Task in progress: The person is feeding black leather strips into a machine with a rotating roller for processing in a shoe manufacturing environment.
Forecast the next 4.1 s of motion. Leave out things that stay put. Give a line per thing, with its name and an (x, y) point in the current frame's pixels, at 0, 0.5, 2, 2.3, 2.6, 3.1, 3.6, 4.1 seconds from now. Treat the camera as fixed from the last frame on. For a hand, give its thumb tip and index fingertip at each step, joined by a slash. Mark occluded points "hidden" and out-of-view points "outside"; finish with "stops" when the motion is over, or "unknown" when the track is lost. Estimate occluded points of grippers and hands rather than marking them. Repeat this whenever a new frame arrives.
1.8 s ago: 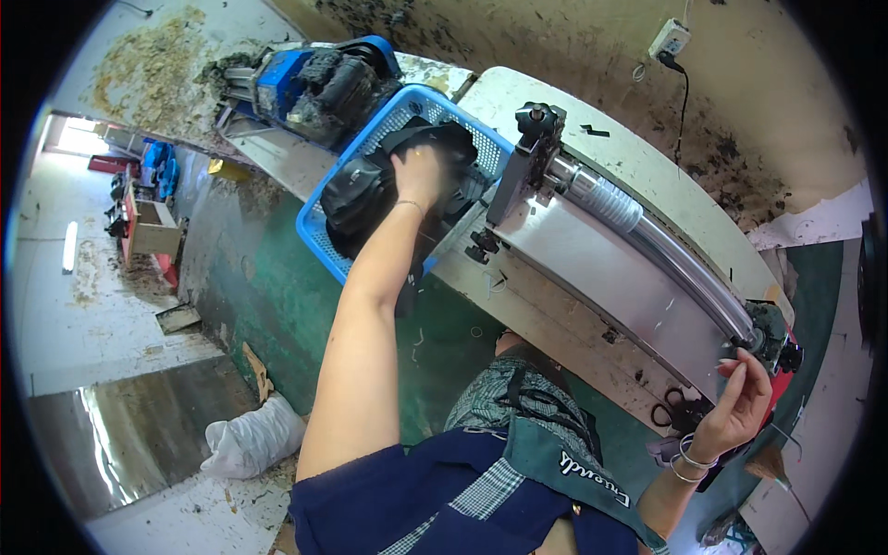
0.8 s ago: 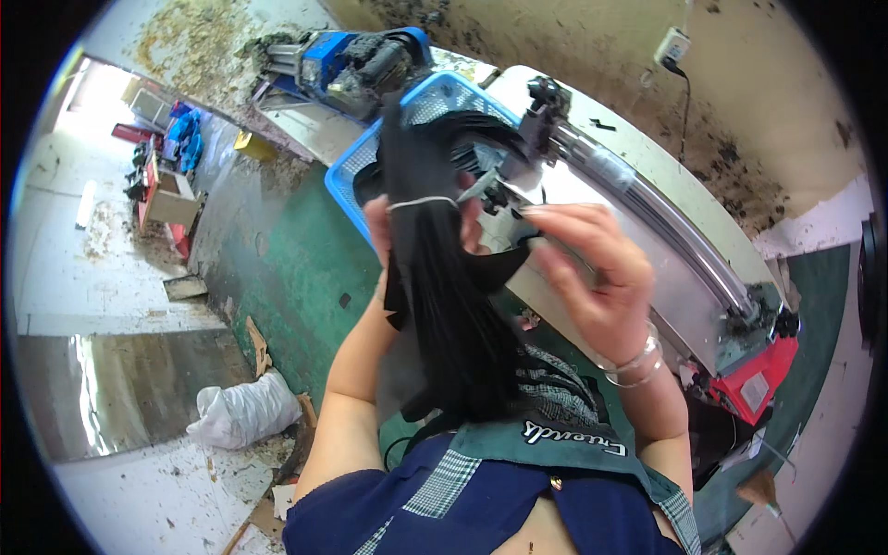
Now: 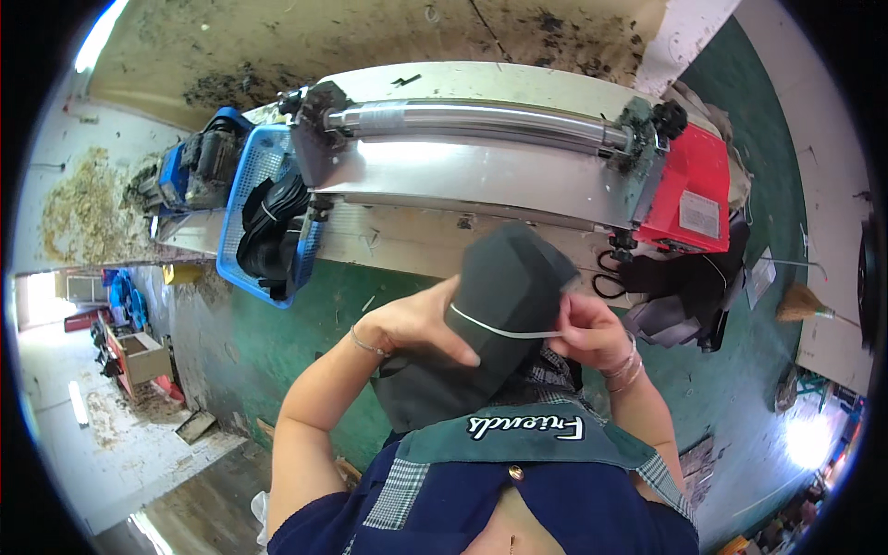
bundle of black leather strips: (479, 326) (474, 277) (516, 275) (501, 268) (512, 259) stops
black leather strip: hidden hidden hidden hidden hidden hidden (475, 248) (530, 199)
left hand: (475, 359)/(493, 287) (474, 327)/(475, 265) (439, 264)/(451, 262) (437, 274)/(441, 275) (437, 180)/(437, 161) (605, 124)/(577, 121) (599, 106)/(574, 81) (574, 119)/(555, 109)
right hand: (566, 328)/(573, 329) (596, 277)/(612, 265) (566, 299)/(559, 260) (509, 292)/(522, 239) (477, 286)/(492, 243) (487, 280)/(485, 259) (495, 266)/(488, 258) (541, 198)/(533, 200)

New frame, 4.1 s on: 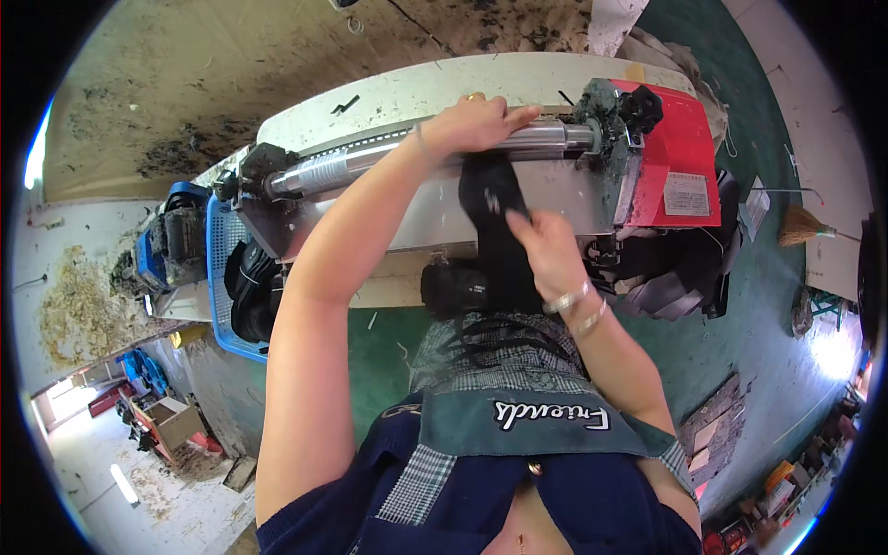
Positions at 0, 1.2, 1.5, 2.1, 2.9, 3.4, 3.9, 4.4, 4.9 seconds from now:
black leather strip: hidden (499, 201) (488, 186) (475, 37) hidden hidden hidden hidden hidden
black leather strip: hidden hidden hidden hidden (498, 200) (460, 64) hidden hidden hidden
black leather strip: hidden hidden hidden hidden hidden (476, 273) (499, 197) (469, 63) hidden
black leather strip: hidden hidden hidden hidden hidden hidden hidden (469, 276) (502, 200)
left hand: (530, 119)/(509, 108) (501, 122)/(485, 118) (498, 127)/(506, 114) (449, 26)/(465, 25) (488, 130)/(477, 114) outside (488, 123)/(484, 111) outside (497, 124)/(482, 111)
right hand: (510, 221)/(503, 222) (509, 258)/(512, 255) (489, 276)/(494, 262) (490, 287)/(491, 269) (512, 272)/(520, 267) (503, 268)/(508, 263) (506, 290)/(513, 273) (494, 278)/(501, 270) (515, 260)/(523, 246)

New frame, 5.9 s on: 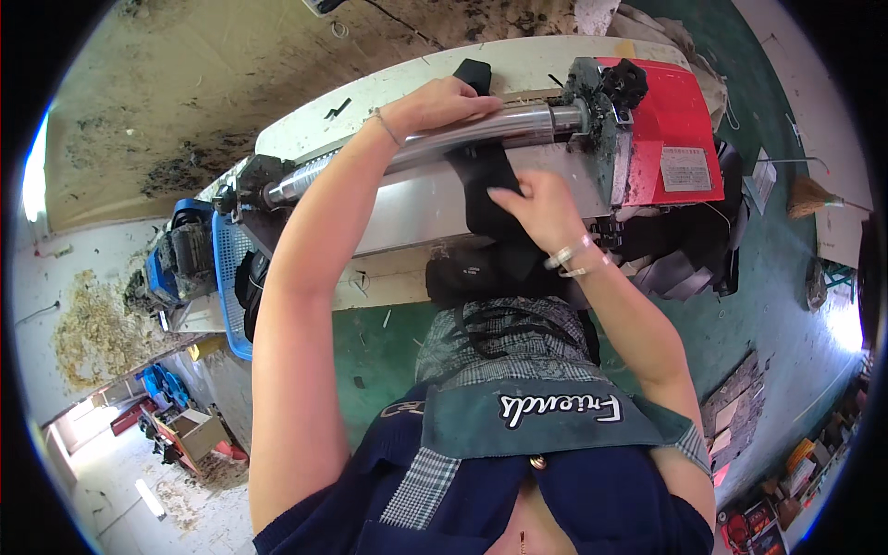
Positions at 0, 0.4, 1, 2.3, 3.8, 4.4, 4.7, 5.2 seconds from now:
black leather strip: (488, 191) (465, 101) (460, 62) hidden hidden hidden hidden hidden
black leather strip: hidden hidden hidden (462, 275) (454, 170) hidden hidden hidden
black leather strip: hidden hidden hidden hidden hidden (483, 200) (464, 181) (455, 70)
left hand: (480, 118)/(464, 118) (428, 58)/(441, 33) (439, 69)/(457, 70) unknown
right hand: (493, 203)/(504, 205) (489, 267)/(493, 248) (504, 255)/(512, 255) (494, 279)/(487, 267) (486, 268)/(490, 249) (492, 199)/(502, 195) (489, 264)/(490, 254) (500, 220)/(510, 212)

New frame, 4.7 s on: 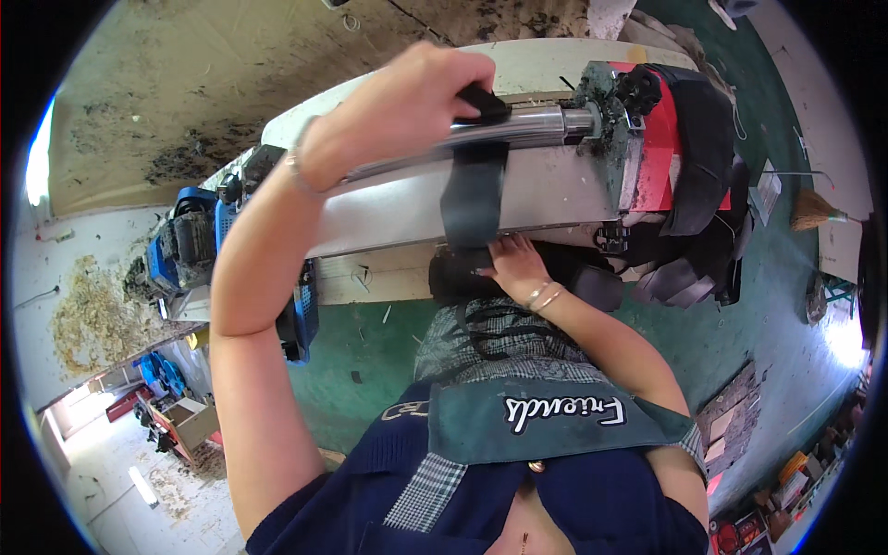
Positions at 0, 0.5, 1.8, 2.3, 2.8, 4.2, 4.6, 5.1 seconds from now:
black leather strip: (476, 178) (470, 67) hidden hidden hidden hidden hidden hidden
black leather strip: hidden hidden (485, 193) (452, 65) (482, 79) hidden hidden hidden
black leather strip: hidden hidden hidden hidden hidden (457, 75) (476, 89) hidden
black leather strip: hidden hidden hidden hidden hidden (467, 281) (484, 194) (469, 47)
left hand: (472, 105)/(472, 87) (449, 88)/(461, 92) (483, 119)/(467, 115) outside (474, 116)/(467, 117) (431, 68)/(446, 71) (493, 122)/(458, 117) outside
right hand: (494, 263)/(496, 254) (508, 219)/(519, 211) (497, 216)/(509, 223) (492, 273)/(491, 263) (501, 196)/(509, 194) (494, 265)/(491, 255) (493, 209)/(499, 200) (494, 265)/(495, 256)

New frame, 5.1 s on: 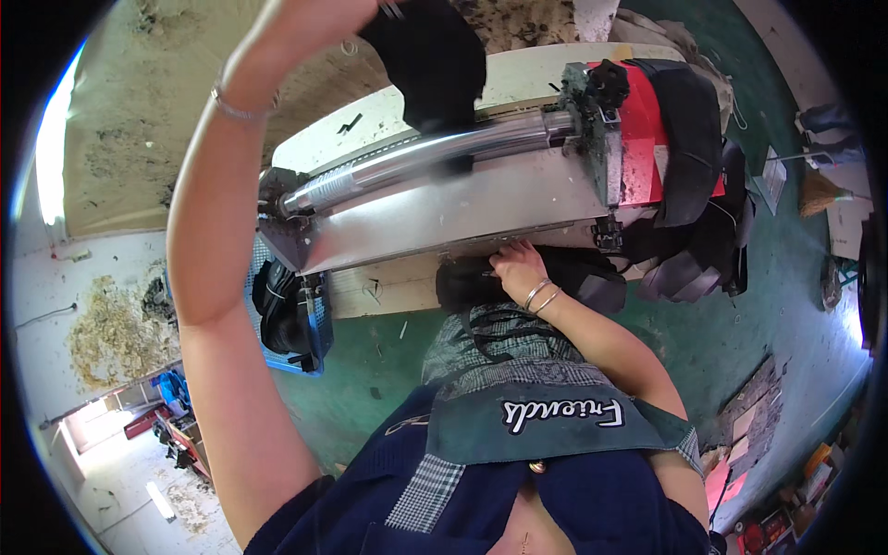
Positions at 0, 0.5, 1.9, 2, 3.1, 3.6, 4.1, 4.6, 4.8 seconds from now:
black leather strip: hidden (472, 299) (461, 193) (456, 165) hidden hidden hidden hidden hidden
black leather strip: hidden hidden hidden hidden (447, 88) (470, 104) hidden hidden hidden
black leather strip: hidden hidden hidden hidden hidden (470, 238) (481, 204) (413, 78) (444, 93)
black leather strip: hidden hidden hidden hidden hidden hidden hidden (461, 286) (483, 252)
right hand: (497, 273)/(497, 264) (504, 292)/(500, 291) (495, 270)/(500, 258) (495, 270)/(497, 256) (501, 277)/(498, 265) (487, 223)/(487, 221) (500, 248)/(512, 240) (488, 292)/(484, 281) (500, 250)/(506, 249)

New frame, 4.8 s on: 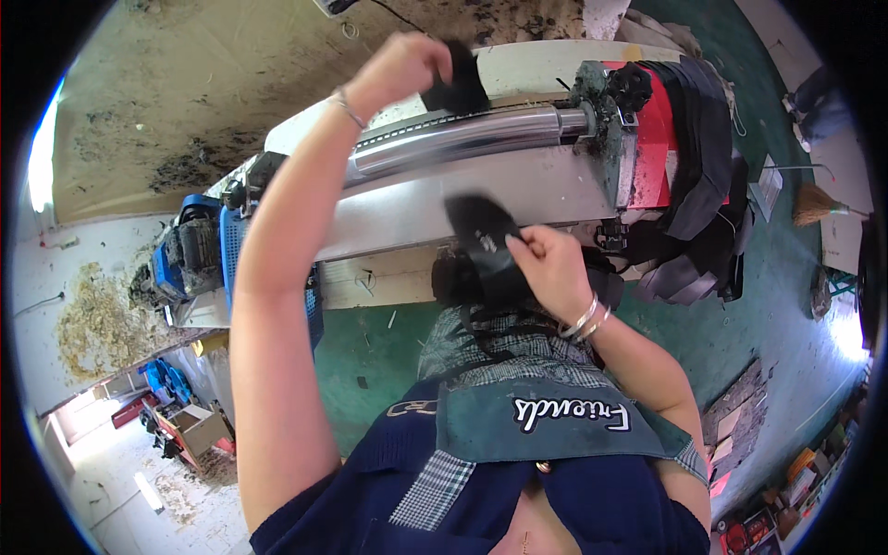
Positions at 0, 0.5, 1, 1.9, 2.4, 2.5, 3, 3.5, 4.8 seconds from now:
black leather strip: (490, 247) (486, 176) (462, 58) hidden hidden hidden hidden hidden hidden
black leather strip: hidden hidden (473, 284) (454, 63) (589, 92) (613, 102) (706, 151) stops
black leather strip: hidden hidden hidden hidden (473, 281) (478, 280) (508, 241) (494, 200) hidden
left hand: (424, 68)/(443, 69) (468, 111)/(460, 89) (412, 11)/(431, 3) outside unknown
right hand: (507, 245)/(513, 245) (495, 283)/(506, 268) (497, 267)/(499, 261) (487, 267)/(487, 256) (503, 283)/(502, 283) (506, 286)/(503, 284) (517, 257)/(518, 266) (506, 259)/(515, 256) (485, 259)/(491, 244)

